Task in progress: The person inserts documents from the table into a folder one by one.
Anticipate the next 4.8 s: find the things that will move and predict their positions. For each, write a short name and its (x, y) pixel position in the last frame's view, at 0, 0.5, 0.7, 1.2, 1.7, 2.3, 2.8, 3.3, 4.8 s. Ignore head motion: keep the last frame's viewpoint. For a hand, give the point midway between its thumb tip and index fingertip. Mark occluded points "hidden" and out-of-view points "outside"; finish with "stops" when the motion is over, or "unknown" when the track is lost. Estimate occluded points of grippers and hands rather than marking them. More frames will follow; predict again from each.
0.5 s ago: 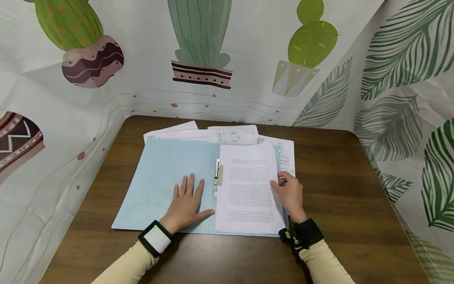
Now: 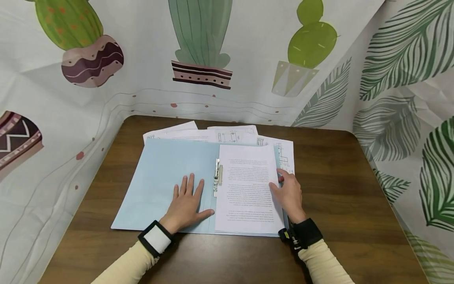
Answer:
right hand: (271, 176) (271, 177) (271, 177) (271, 177) (271, 177) (285, 165) (292, 151) (286, 146) (281, 147)

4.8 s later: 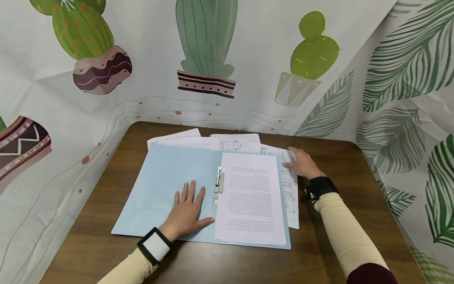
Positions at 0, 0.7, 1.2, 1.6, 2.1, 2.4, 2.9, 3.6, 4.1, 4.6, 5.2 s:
technical drawing sheet with red stamps: (289, 183) (289, 183) (289, 183) (289, 183) (295, 183) (295, 184) (295, 185) (294, 184) (296, 183) (300, 182) (310, 183)

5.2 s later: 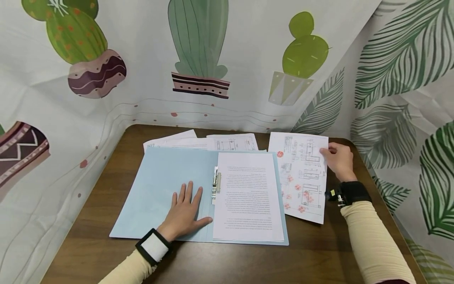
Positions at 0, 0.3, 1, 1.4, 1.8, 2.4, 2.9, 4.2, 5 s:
technical drawing sheet with red stamps: (297, 175) (303, 175) (313, 173) (322, 173) (329, 173) (335, 172) (336, 171) (315, 180) (297, 182)
right hand: (319, 147) (326, 147) (341, 146) (350, 146) (360, 147) (367, 149) (367, 150) (341, 152) (318, 152)

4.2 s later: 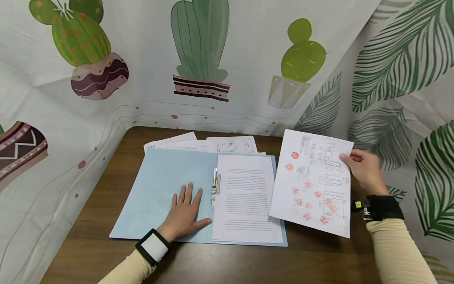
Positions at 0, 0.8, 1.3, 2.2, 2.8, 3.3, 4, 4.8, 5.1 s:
technical drawing sheet with red stamps: (314, 181) (296, 183) (282, 185) (264, 192) (257, 195) (253, 195) (250, 195) stops
right hand: (338, 154) (317, 154) (302, 156) (281, 162) (274, 165) (270, 166) (266, 165) stops

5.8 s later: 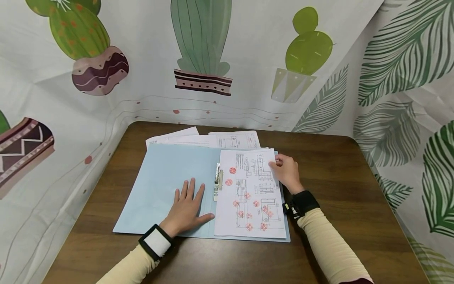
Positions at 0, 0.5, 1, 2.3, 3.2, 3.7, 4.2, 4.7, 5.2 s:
white sheet with faint printed text: hidden (263, 149) (263, 149) (263, 149) (263, 149) (263, 149) (263, 149) (260, 149) (250, 147)
right hand: (268, 161) (268, 161) (268, 158) (264, 164) (267, 147) (264, 146) (261, 148) (261, 149) (263, 146)

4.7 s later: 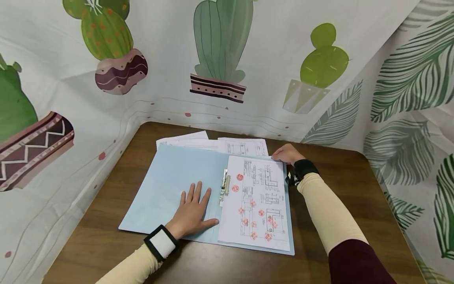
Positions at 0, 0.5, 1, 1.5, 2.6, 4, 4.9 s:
white sheet with faint printed text: (268, 157) (259, 154) (261, 151) (277, 152) (330, 148) (305, 184) (274, 197)
right hand: (269, 157) (272, 153) (277, 150) (299, 138) (373, 121) (330, 142) (294, 159)

